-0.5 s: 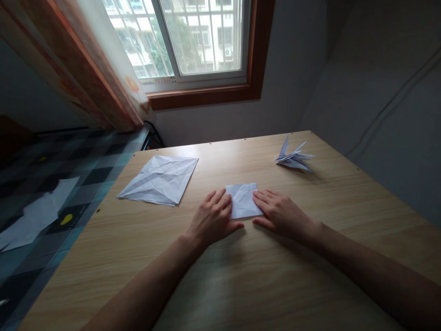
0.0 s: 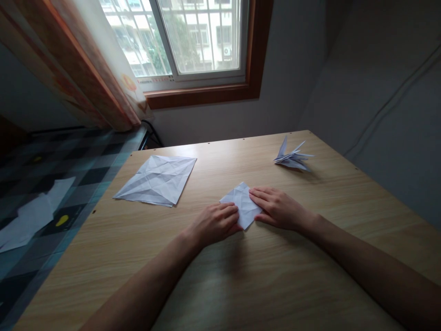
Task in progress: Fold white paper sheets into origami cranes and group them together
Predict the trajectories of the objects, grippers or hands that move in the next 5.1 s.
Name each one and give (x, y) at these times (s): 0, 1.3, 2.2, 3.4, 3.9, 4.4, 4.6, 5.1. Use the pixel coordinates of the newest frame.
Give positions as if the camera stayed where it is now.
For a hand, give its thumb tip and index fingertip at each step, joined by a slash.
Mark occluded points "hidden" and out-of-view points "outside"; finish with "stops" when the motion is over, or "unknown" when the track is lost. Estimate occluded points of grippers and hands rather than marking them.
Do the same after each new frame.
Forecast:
left hand: (244, 229)/(238, 221) (241, 227)/(237, 220) (233, 209)/(228, 214) (236, 214)/(238, 204) (238, 231)/(238, 201) (236, 232)/(240, 203) (233, 225)/(240, 204) (230, 223)/(239, 206)
right hand: (255, 217)/(249, 199) (257, 217)/(257, 216) (252, 207)/(257, 210) (242, 244)/(237, 237) (248, 224)/(239, 205) (266, 217)/(252, 207) (271, 217)/(252, 208) (264, 212)/(253, 212)

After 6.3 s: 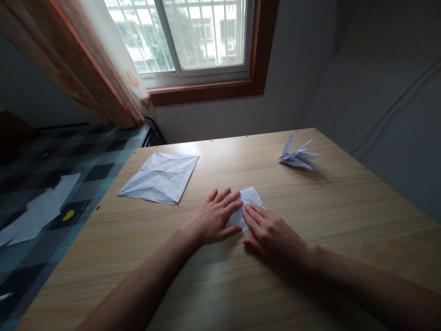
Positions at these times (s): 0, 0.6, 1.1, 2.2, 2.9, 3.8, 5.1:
left hand: (241, 230)/(243, 205) (240, 235)/(243, 205) (240, 235)/(243, 205) (242, 235)/(242, 191) (242, 235)/(238, 214) (244, 226)/(236, 218) (237, 210)/(251, 210)
right hand: (244, 238)/(241, 216) (256, 277)/(240, 221) (262, 248)/(249, 207) (264, 225)/(260, 229) (270, 211)/(262, 213) (267, 207)/(262, 210) (245, 227)/(240, 213)

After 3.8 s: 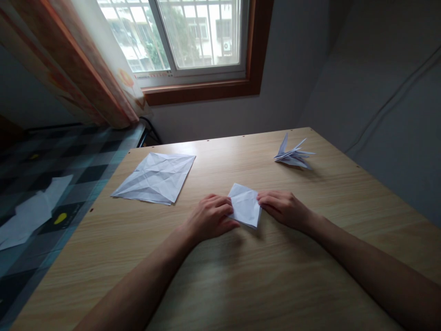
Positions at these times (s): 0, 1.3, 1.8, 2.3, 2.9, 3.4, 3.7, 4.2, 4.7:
partly folded white paper square: (245, 204) (242, 201) (245, 201) (244, 203) (243, 207) (240, 206) (235, 212) stops
left hand: (240, 225)/(232, 217) (233, 209)/(247, 208) (233, 222)/(237, 215) (238, 219)/(236, 220) (240, 211)/(237, 206) (230, 212)/(240, 208) (219, 201)/(232, 202) (219, 204)/(229, 208) (225, 204)/(228, 185)
right hand: (263, 205)/(258, 208) (242, 226)/(236, 212) (250, 221)/(242, 214) (251, 219)/(249, 219) (253, 212)/(254, 214) (249, 221)/(248, 226) (247, 224)/(248, 229) (249, 223)/(241, 225) (247, 222)/(234, 216)

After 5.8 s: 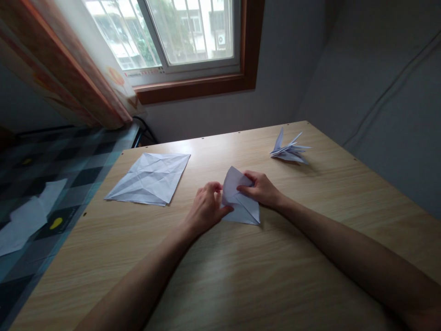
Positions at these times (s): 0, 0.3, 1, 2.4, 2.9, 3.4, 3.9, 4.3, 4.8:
partly folded white paper square: (239, 199) (240, 200) (241, 205) (239, 202) (240, 191) (240, 190) (238, 189) (236, 192) (235, 193)
left hand: (228, 208)/(222, 191) (229, 208)/(227, 199) (227, 203)/(225, 190) (223, 195)/(226, 190) (237, 213)/(240, 210) (227, 208)/(234, 206) (223, 206)/(227, 210) (223, 205)/(229, 210) (228, 212)/(231, 217)
right hand: (238, 189)/(236, 183) (238, 187)/(239, 185) (235, 183)/(236, 184) (236, 188)/(238, 186) (249, 179)/(242, 165) (229, 219)/(225, 221) (244, 210)/(242, 209) (243, 207)/(245, 211) (240, 201)/(242, 203)

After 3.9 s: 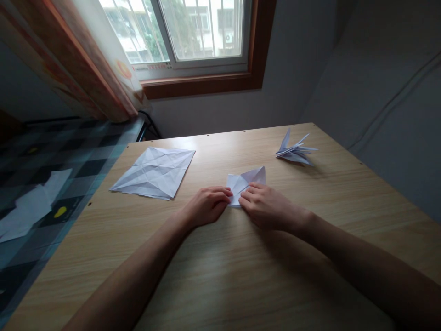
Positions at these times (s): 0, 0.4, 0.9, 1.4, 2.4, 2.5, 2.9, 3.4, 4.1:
left hand: (227, 202)/(231, 207) (228, 201)/(233, 207) (233, 209)/(235, 214) (234, 209)/(235, 213) (235, 211)/(242, 210) stops
right hand: (248, 208)/(246, 207) (247, 205)/(249, 208) (244, 199)/(246, 200) (260, 184)/(250, 190) (266, 183)/(251, 168) (266, 185)/(249, 176) (259, 176)/(254, 176) (262, 172)/(261, 172) (254, 179)/(260, 157)

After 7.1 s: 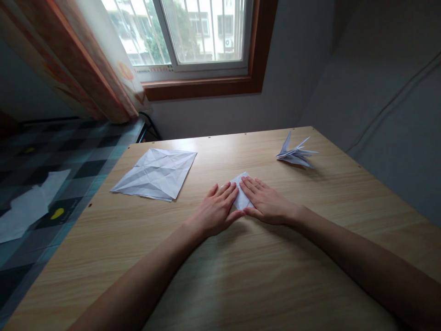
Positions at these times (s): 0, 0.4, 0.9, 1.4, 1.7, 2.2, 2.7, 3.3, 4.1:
partly folded white paper square: (241, 194) (243, 193) (246, 195) (246, 198) (245, 196) (241, 186) (248, 201) (240, 187) (239, 187)
left hand: (243, 212)/(239, 189) (239, 207)/(238, 189) (234, 209)/(245, 198) (239, 216)/(245, 199) (243, 219)/(246, 197) (237, 197)/(234, 202) (225, 201)/(240, 189) (243, 212)/(242, 202) (242, 209)/(235, 205)
right hand: (242, 211)/(239, 185) (248, 234)/(238, 198) (253, 204)/(254, 182) (264, 176)/(263, 169) (255, 189)/(257, 179) (248, 195)/(250, 180) (259, 200)/(244, 188) (252, 202)/(249, 205) (251, 198)/(251, 203)

